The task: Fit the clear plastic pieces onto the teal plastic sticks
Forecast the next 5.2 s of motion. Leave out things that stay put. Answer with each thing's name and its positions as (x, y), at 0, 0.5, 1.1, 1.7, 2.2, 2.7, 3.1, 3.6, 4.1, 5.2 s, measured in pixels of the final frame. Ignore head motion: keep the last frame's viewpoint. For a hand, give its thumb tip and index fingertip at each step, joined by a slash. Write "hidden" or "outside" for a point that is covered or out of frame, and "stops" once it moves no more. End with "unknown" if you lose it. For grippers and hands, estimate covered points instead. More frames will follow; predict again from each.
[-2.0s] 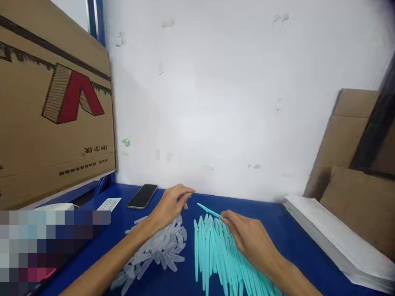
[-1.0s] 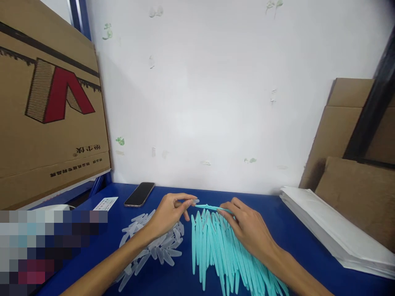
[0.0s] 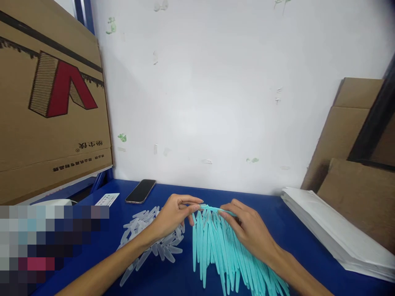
teal plastic stick: (218, 210) (219, 214) (218, 217) (220, 211) (258, 203) (279, 248) stops
clear plastic cap: (196, 206) (199, 210) (199, 213) (199, 208) (244, 187) (269, 224) stops
teal plastic stick: hidden hidden hidden hidden hidden hidden (273, 253) (273, 249) (260, 219) (236, 219)
clear plastic cap: hidden hidden hidden hidden hidden hidden hidden (179, 217) (183, 217) (196, 207)
left hand: (202, 205)/(205, 202) (203, 208)/(208, 211) (206, 210)/(207, 219) (204, 207)/(205, 206) (187, 199)/(196, 198) (188, 206)/(199, 205) (184, 208)/(192, 213) (184, 221)/(184, 222) (189, 218)/(179, 221) (192, 209)/(193, 209)
right hand: (223, 212)/(219, 214) (223, 214)/(218, 216) (222, 215)/(217, 221) (225, 210)/(218, 211) (258, 203)/(258, 203) (272, 239)/(274, 232) (265, 238)/(279, 247) (264, 226)/(269, 231) (248, 191)/(250, 194) (222, 219)/(216, 212)

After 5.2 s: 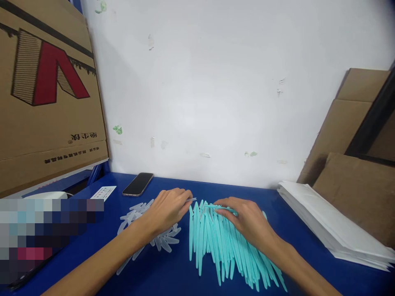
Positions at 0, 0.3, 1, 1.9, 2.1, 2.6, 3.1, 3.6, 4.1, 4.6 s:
teal plastic stick: (232, 210) (226, 208) (223, 209) (223, 217) (224, 216) (236, 204) (289, 231) (281, 240) (285, 244) (285, 244)
clear plastic cap: (193, 200) (197, 202) (199, 204) (203, 212) (203, 211) (216, 199) (274, 208) (276, 217) hidden hidden
clear plastic cap: hidden hidden hidden hidden hidden hidden hidden hidden (174, 217) (186, 214)
left hand: (189, 201)/(189, 202) (196, 203)/(198, 202) (195, 205)/(200, 204) (206, 212)/(203, 224) (206, 210)/(205, 222) (200, 205)/(206, 198) (193, 205)/(196, 205) (186, 205)/(183, 216) (177, 232)/(179, 226) (190, 212)/(185, 214)
right hand: (219, 211)/(213, 204) (222, 207)/(211, 201) (222, 207)/(214, 204) (219, 218)/(208, 212) (220, 216)/(208, 210) (235, 203)/(223, 199) (283, 218)/(274, 201) (276, 222)/(275, 221) (267, 227)/(270, 228) (264, 224)/(274, 233)

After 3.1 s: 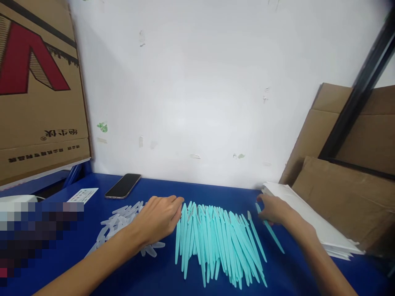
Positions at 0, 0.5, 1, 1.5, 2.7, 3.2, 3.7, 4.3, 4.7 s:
teal plastic stick: (270, 229) (263, 238) (266, 242) (266, 242) hidden hidden hidden hidden hidden
clear plastic cap: (258, 208) (259, 216) hidden hidden hidden hidden hidden hidden hidden
teal plastic stick: hidden hidden (253, 243) (258, 246) (210, 211) stops
clear plastic cap: hidden hidden (160, 221) (173, 216) (189, 207) (189, 209) (189, 206) (188, 207) (191, 211)
left hand: (180, 207)/(184, 207) (173, 207)/(170, 219) (163, 236)/(164, 229) (177, 215)/(172, 216) (190, 205)/(194, 205) (192, 208)/(197, 208) (190, 205)/(196, 205) (191, 207)/(196, 207) (193, 210)/(196, 213)
right hand: (265, 217)/(258, 202) (259, 221)/(258, 220) (250, 226)/(254, 227) (248, 223)/(257, 232) (206, 212)/(200, 206) (204, 215)/(201, 208) (205, 213)/(201, 207) (207, 212)/(202, 205) (205, 217)/(197, 197)

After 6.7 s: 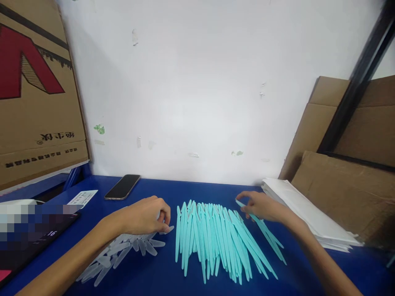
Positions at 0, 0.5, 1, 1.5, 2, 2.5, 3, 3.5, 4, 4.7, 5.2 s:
teal plastic stick: (260, 224) (270, 235) hidden hidden hidden hidden hidden hidden hidden hidden hidden
teal plastic stick: hidden (258, 240) (255, 241) (224, 213) (214, 211) (213, 210) (212, 216) (209, 218) (210, 217) (260, 230) (270, 238)
clear plastic cap: (169, 229) (170, 225) (179, 208) (183, 202) (184, 203) (184, 203) (188, 210) (191, 214) (192, 212) (246, 208) hidden
left hand: (171, 231)/(167, 231) (169, 226)/(164, 230) (181, 210)/(180, 215) (186, 200)/(185, 205) (189, 199)/(184, 203) (186, 197)/(181, 200) (191, 205)/(189, 211) (194, 212)/(193, 221) (196, 209)/(194, 219) (188, 215)/(195, 215) (186, 215)/(194, 215)
right hand: (244, 209)/(237, 201) (241, 217)/(246, 217) (238, 228)/(246, 233) (221, 208)/(228, 209) (210, 205)/(203, 210) (210, 206)/(204, 211) (206, 211)/(202, 223) (205, 213)/(202, 227) (204, 213)/(196, 222) (248, 222)/(256, 222) (249, 229)/(255, 230)

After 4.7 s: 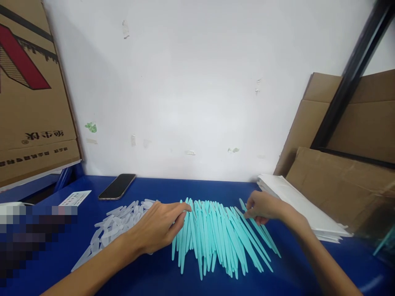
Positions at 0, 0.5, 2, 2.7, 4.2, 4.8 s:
teal plastic stick: (256, 225) (266, 233) hidden hidden hidden hidden
teal plastic stick: hidden (254, 233) (225, 214) (213, 210) (206, 215) (209, 217)
clear plastic cap: hidden hidden (159, 241) (178, 201) (186, 212) (190, 215)
left hand: (184, 214)/(192, 213) (182, 214)/(190, 213) (162, 244)/(158, 242) (182, 198)/(176, 198) (191, 209)/(193, 221) (193, 212)/(195, 227)
right hand: (244, 218)/(252, 218) (246, 225)/(252, 226) (212, 208)/(213, 214) (204, 208)/(200, 205) (201, 216)/(197, 214) (201, 219)/(194, 216)

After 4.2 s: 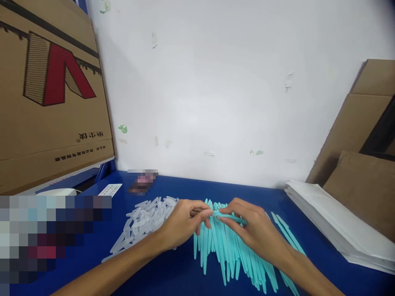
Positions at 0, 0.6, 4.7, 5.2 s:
right hand: (224, 217)/(220, 215) (224, 221)/(216, 217) (267, 239)/(274, 248) unknown

